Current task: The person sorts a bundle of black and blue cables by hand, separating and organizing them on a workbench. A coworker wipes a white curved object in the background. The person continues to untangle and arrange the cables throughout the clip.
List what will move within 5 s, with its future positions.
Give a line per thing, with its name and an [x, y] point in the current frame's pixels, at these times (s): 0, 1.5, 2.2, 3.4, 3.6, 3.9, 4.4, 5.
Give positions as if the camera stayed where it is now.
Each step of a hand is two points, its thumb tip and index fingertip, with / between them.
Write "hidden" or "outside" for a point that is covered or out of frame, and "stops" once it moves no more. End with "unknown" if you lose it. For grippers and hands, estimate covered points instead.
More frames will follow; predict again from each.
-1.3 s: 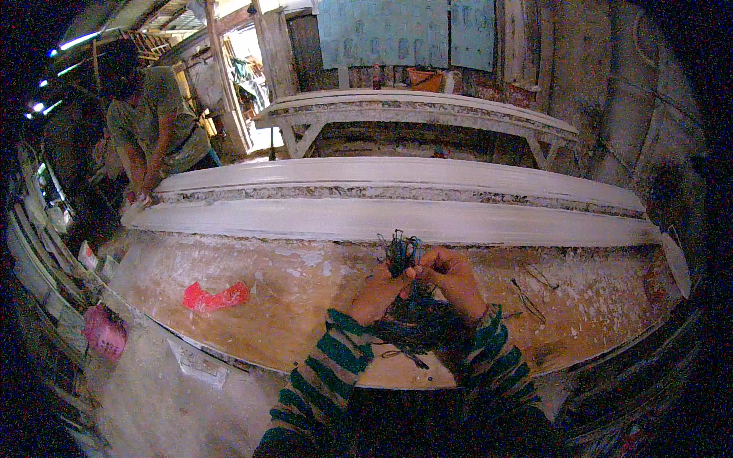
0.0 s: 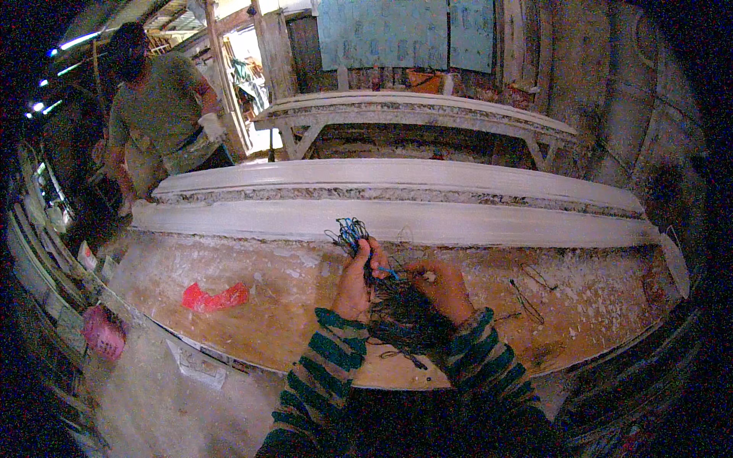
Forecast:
bundle of black and blue cable loops: [362, 250] [358, 250] [347, 246] [341, 250] [343, 249] [342, 249] [353, 248] [385, 254]
thin blue cable loop: hidden hidden hidden hidden hidden [396, 258] [402, 252] [412, 257]
left hand: [361, 240]/[374, 250] [360, 236]/[370, 248] [341, 233]/[355, 243] [332, 234]/[343, 236] [336, 234]/[346, 237] [338, 235]/[348, 239] [354, 236]/[365, 242] [407, 260]/[404, 260]
right hand: [414, 279]/[409, 270] [424, 266]/[422, 258] [421, 283]/[417, 276] [401, 302]/[398, 294] [402, 299]/[399, 291] [415, 281]/[413, 275] [429, 268]/[428, 260] [433, 263]/[430, 257]

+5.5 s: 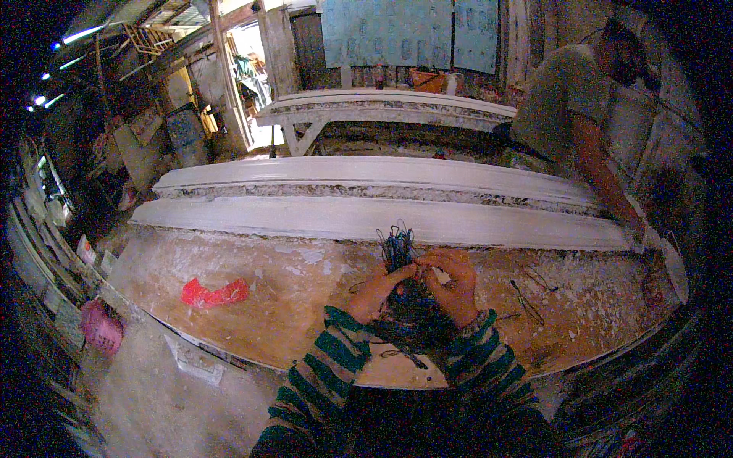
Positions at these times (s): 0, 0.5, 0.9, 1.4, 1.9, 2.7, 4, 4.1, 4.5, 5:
bundle of black and blue cable loops: [399, 258] [389, 255] [376, 249] [372, 250] [341, 243] [360, 248] [350, 245] [352, 246] [375, 249] [381, 250]
thin dark cable loop: hidden [423, 231] [395, 262] hidden hidden hidden hidden hidden hidden hidden
left hand: [415, 270]/[414, 278] [400, 256]/[409, 258] [384, 244]/[394, 242] [379, 240]/[385, 249] [334, 229]/[345, 233] [374, 240]/[378, 248] [351, 232]/[362, 237] [354, 233]/[365, 239] [390, 245]/[397, 243] [391, 247]/[399, 251]
right hand: [428, 268]/[423, 261] [443, 259]/[441, 249] [414, 281]/[403, 268] [412, 280]/[407, 266] [420, 289]/[409, 277] [414, 277]/[407, 257] [433, 278]/[439, 275] [434, 273]/[438, 269] [429, 261]/[430, 255] [412, 281]/[404, 272]

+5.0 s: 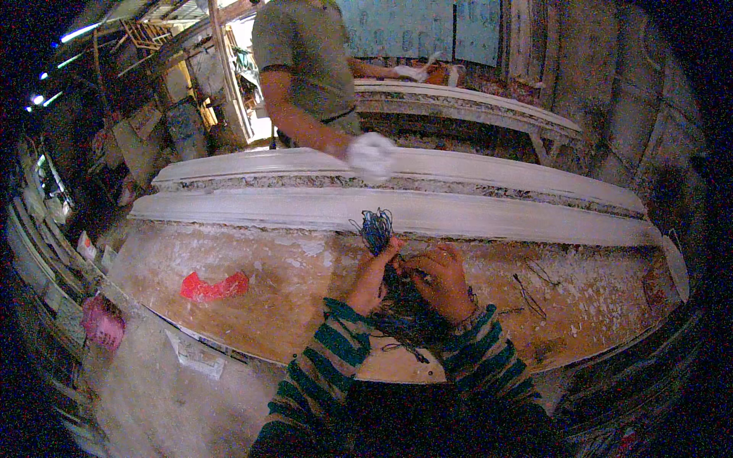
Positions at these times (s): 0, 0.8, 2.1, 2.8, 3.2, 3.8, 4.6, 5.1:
bundle of black and blue cable loops: [383, 243] [353, 237] [392, 245] [362, 239] [367, 241] [403, 249] [356, 235] [360, 236]
left hand: [393, 240]/[401, 244] [352, 223]/[363, 231] [411, 249]/[413, 252] [366, 227]/[375, 235] [370, 228]/[380, 236] [423, 263]/[422, 260] [364, 226]/[370, 231] [370, 228]/[376, 238]
right hand: [414, 274]/[407, 266] [415, 285]/[418, 279] [417, 266]/[416, 262] [416, 287]/[415, 278] [433, 251]/[435, 245] [422, 256]/[425, 253] [414, 284]/[410, 276] [418, 277]/[418, 275]

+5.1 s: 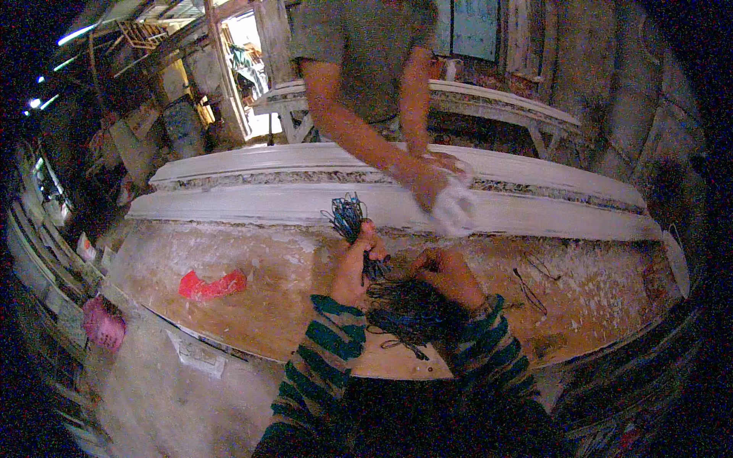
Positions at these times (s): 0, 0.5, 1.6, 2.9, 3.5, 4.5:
bundle of black and blue cable loops: [359, 232] [388, 239] [353, 233] [392, 240] [360, 233] [383, 238]
left hand: [368, 224]/[374, 234] [406, 246]/[411, 246] [354, 220]/[366, 229] [409, 246]/[411, 254] [363, 223]/[375, 224] [395, 237]/[399, 249]
right hand: [417, 273]/[418, 271] [430, 246]/[430, 247] [426, 287]/[425, 280] [426, 246]/[425, 244] [423, 274]/[424, 267] [417, 259]/[416, 253]

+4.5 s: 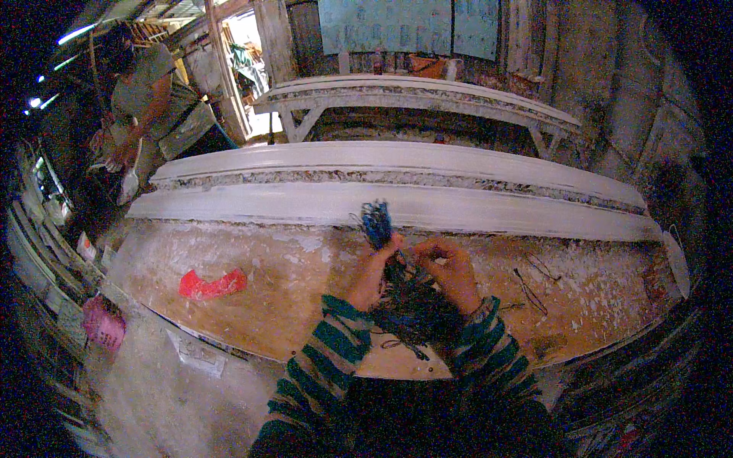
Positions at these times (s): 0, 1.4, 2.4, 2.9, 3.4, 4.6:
bundle of black and blue cable loops: [384, 238] [332, 229] [378, 237] [396, 240] [360, 234] [369, 236]
thin dark cable loop: hidden [409, 254] [413, 225] [412, 231] hidden hidden
thin dark cable loop: hidden [413, 251] [422, 223] [421, 230] [415, 235] [405, 238]
left hand: [396, 237]/[399, 248] [334, 216]/[340, 221] [400, 243]/[398, 231] [414, 255]/[414, 253] [365, 224]/[378, 236] [381, 229]/[386, 236]
right hand: [418, 259]/[416, 253] [426, 262]/[428, 259] [435, 244]/[437, 239] [433, 248]/[434, 240] [429, 253]/[428, 246] [417, 260]/[414, 249]

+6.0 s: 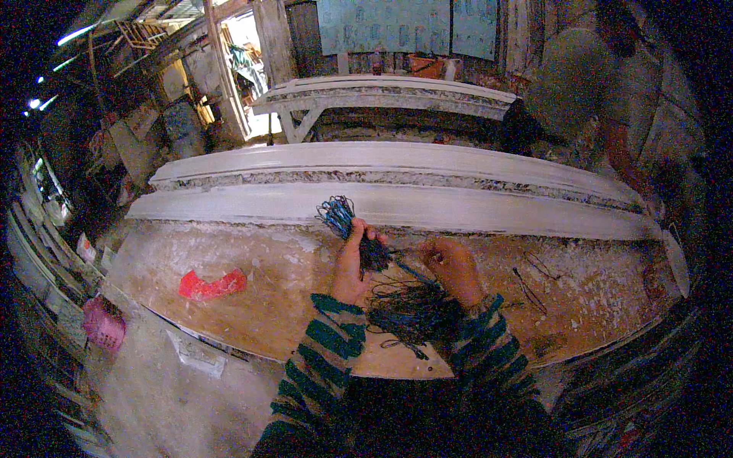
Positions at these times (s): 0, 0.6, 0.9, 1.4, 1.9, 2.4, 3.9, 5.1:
bundle of black and blue cable loops: [353, 234] [353, 233] [361, 236] [388, 241] [365, 235] [357, 233] [383, 241] [373, 239]
bright blue cable loop: [415, 273] [415, 261] [418, 248] hidden hidden hidden hidden hidden
left hand: [356, 220]/[366, 230] [356, 220]/[365, 231] [364, 223]/[371, 235] [403, 241]/[403, 246] [372, 229]/[378, 236] [362, 222]/[370, 227] [398, 240]/[398, 239] [383, 231]/[386, 243]
right hand: [423, 258]/[424, 255] [432, 271]/[433, 265] [432, 260]/[435, 252] [411, 262]/[410, 253] [418, 266]/[415, 258] [426, 284]/[424, 278] [414, 259]/[412, 254] [424, 256]/[424, 246]

